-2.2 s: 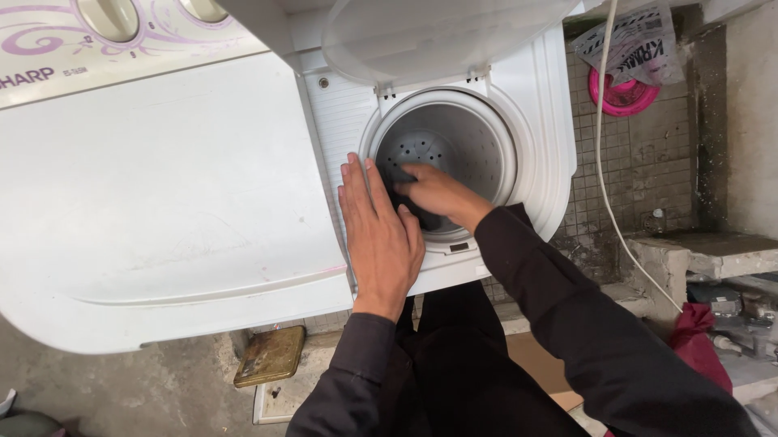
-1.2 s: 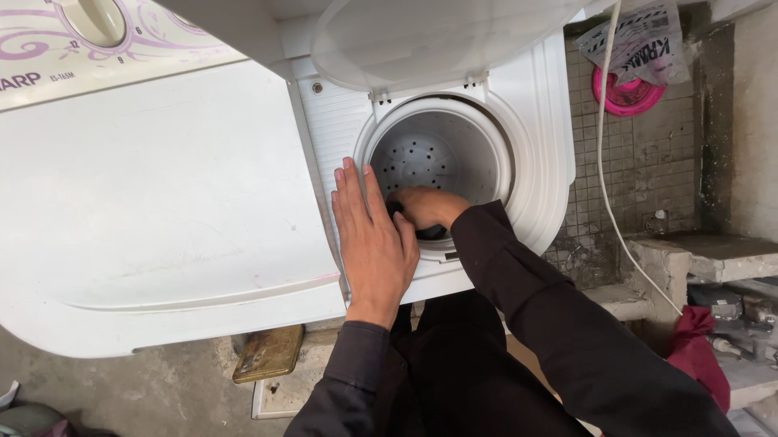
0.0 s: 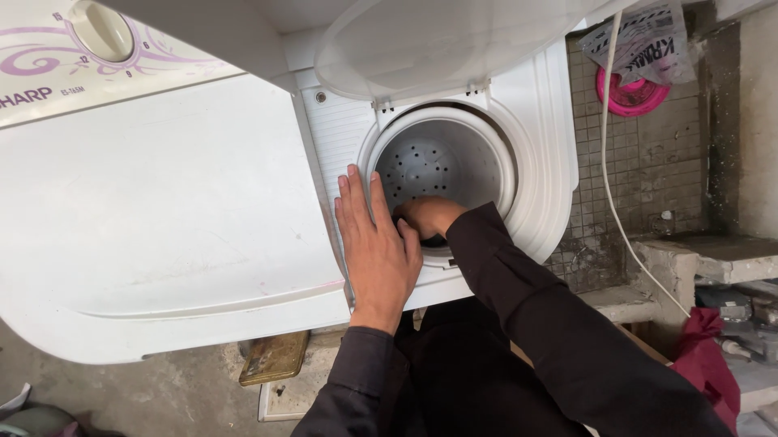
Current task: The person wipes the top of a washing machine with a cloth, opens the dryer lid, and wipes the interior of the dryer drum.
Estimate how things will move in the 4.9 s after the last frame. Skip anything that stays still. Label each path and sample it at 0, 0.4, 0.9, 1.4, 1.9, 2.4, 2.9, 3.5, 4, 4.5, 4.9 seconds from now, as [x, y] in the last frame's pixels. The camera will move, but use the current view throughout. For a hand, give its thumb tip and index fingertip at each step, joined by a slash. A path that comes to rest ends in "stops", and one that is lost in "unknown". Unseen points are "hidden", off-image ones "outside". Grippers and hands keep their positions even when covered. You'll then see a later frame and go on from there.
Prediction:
dark gray cloth: [402, 218] [420, 150] [392, 206] [423, 162] [435, 244] [462, 158] [448, 178] [539, 198] [528, 84] [526, 184] [423, 250]
left hand: [399, 224]/[368, 173] [395, 228]/[363, 177] [399, 224]/[367, 176] [408, 222]/[364, 177] [410, 221]/[365, 177] [409, 220]/[368, 179] [413, 221]/[376, 179] [414, 229]/[386, 185] [413, 228]/[387, 185] [411, 232]/[389, 189] [410, 272]/[370, 224]
right hand: [407, 236]/[402, 227] [432, 141]/[427, 124] [385, 214]/[374, 184] [440, 168]/[433, 133] [447, 257]/[427, 239] [483, 173]/[459, 162] [474, 184]/[450, 159] [510, 245]/[544, 195] [514, 113]/[531, 59] [520, 219]/[514, 177] [438, 261]/[436, 243]

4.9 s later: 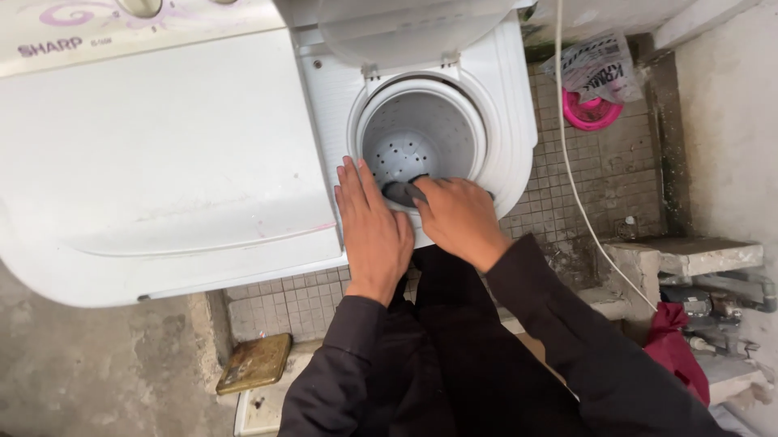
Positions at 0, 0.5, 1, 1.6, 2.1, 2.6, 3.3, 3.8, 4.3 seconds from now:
dark gray cloth: [406, 193] [382, 137] [427, 199] [380, 117] [400, 188] [397, 127] [424, 213] [410, 115] [390, 183]
left hand: [394, 212]/[358, 162] [391, 211]/[356, 165] [392, 187]/[359, 139] [388, 176]/[355, 134] stops
right hand: [419, 201]/[417, 188] [381, 122]/[396, 115] [446, 204]/[430, 194] [396, 126]/[377, 98] [391, 187]/[386, 186] [415, 106]/[404, 105] [421, 205]/[429, 205] [420, 148]/[415, 141] [377, 183]/[375, 176]

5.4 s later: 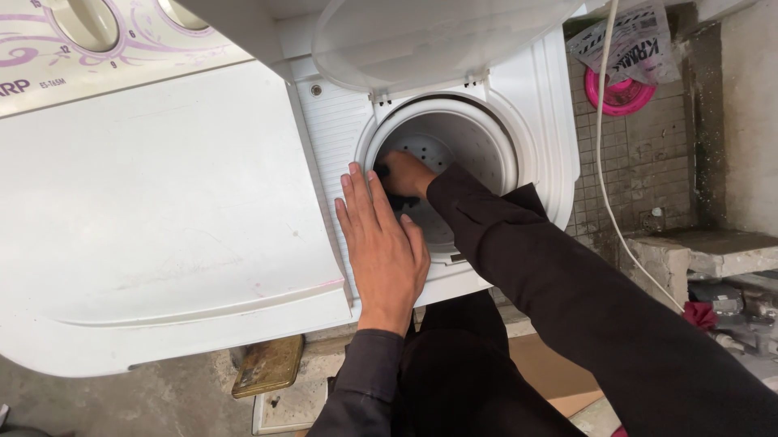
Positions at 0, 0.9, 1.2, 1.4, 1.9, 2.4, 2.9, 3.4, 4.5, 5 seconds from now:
dark gray cloth: [389, 182] [421, 129] [397, 164] [401, 195] [470, 157] [400, 185] [431, 171] [432, 243] [427, 238] [464, 150]
left hand: [403, 222]/[367, 174] [407, 222]/[371, 173] [408, 221]/[373, 170] [406, 213]/[366, 161] [403, 206]/[363, 152] [400, 204]/[362, 151] [398, 201]/[358, 152] [396, 195]/[358, 153] stops
right hand: [380, 180]/[379, 163] [440, 165]/[424, 145] [391, 156]/[389, 143] [388, 193]/[377, 184] [477, 212]/[469, 192] [407, 190]/[386, 171] [429, 187]/[413, 167] [438, 255]/[418, 234] [418, 241]/[403, 220] [480, 173]/[457, 152]

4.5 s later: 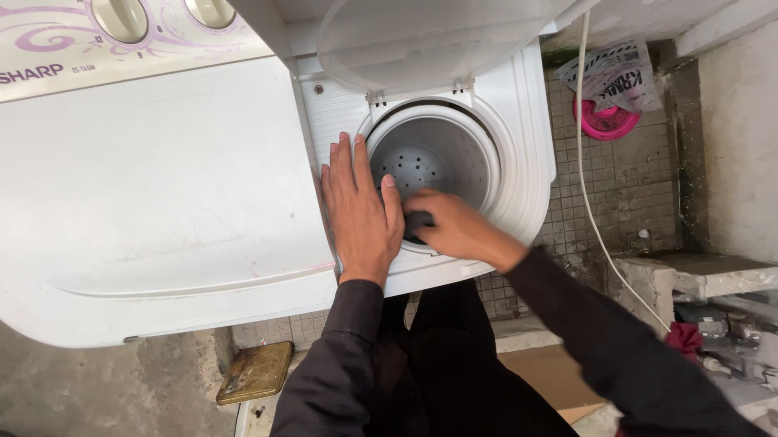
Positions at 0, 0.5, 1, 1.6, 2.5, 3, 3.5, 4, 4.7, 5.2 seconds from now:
dark gray cloth: [418, 223] [455, 142] [396, 183] [393, 160] [456, 147] [393, 193] [469, 185] [391, 151] [421, 222] [404, 151]
right hand: [409, 227]/[396, 206] [469, 163]/[448, 143] [393, 181]/[379, 165] [394, 139]/[391, 132] [437, 179]/[437, 165] [384, 183]/[373, 179] [426, 210]/[431, 208] [404, 161]/[389, 138] [390, 203]/[392, 203] [419, 130]/[416, 123]

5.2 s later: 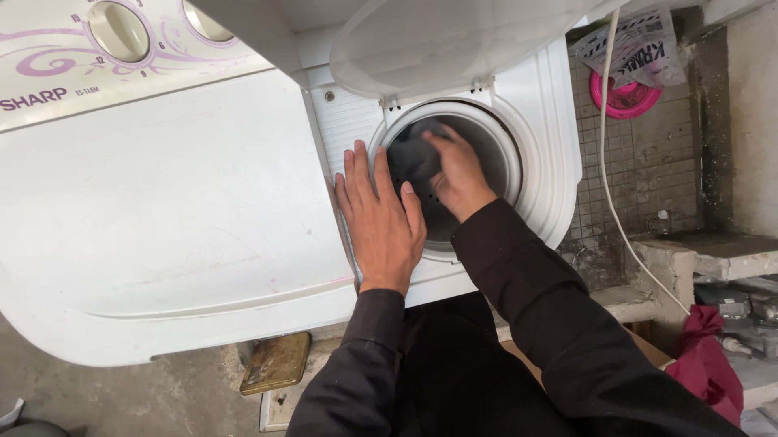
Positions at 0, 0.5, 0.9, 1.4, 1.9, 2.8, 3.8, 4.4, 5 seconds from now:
dark gray cloth: [417, 153] [427, 193] [435, 234] [489, 138] [514, 191] [450, 164] [399, 186] [427, 235] [430, 154]
left hand: [404, 189]/[377, 152] [404, 190]/[377, 153] [404, 190]/[375, 149] [399, 194]/[372, 155] [398, 195]/[373, 154] [396, 206]/[358, 166] stops
right hand: [433, 132]/[428, 123] [420, 201]/[408, 184] [417, 223]/[404, 203] [512, 160]/[484, 146] [540, 218]/[507, 202] [452, 163]/[442, 146] [408, 172]/[411, 158] [415, 234]/[407, 234] [443, 131]/[431, 127]

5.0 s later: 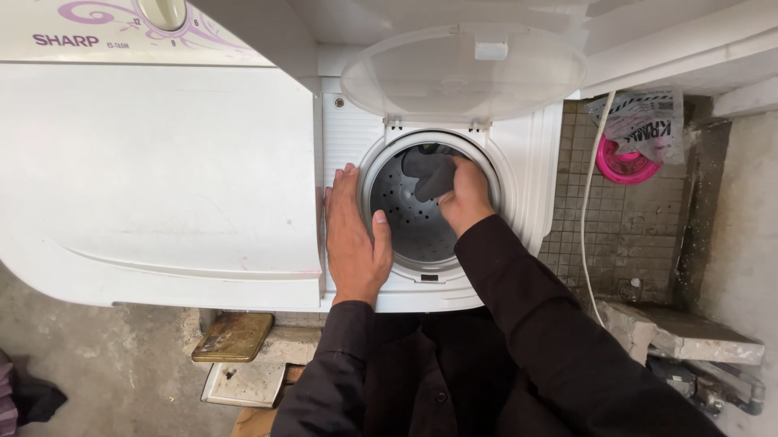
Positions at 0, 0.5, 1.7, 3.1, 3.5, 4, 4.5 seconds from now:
dark gray cloth: [428, 172] [400, 233] [387, 203] [423, 170] [398, 221] [387, 197] [404, 223]
right hand: [445, 154]/[435, 148] [385, 229]/[378, 227] [386, 193]/[382, 181] [451, 154]/[443, 149] [385, 227]/[382, 211] [394, 195]/[390, 167] [397, 235]/[393, 221]

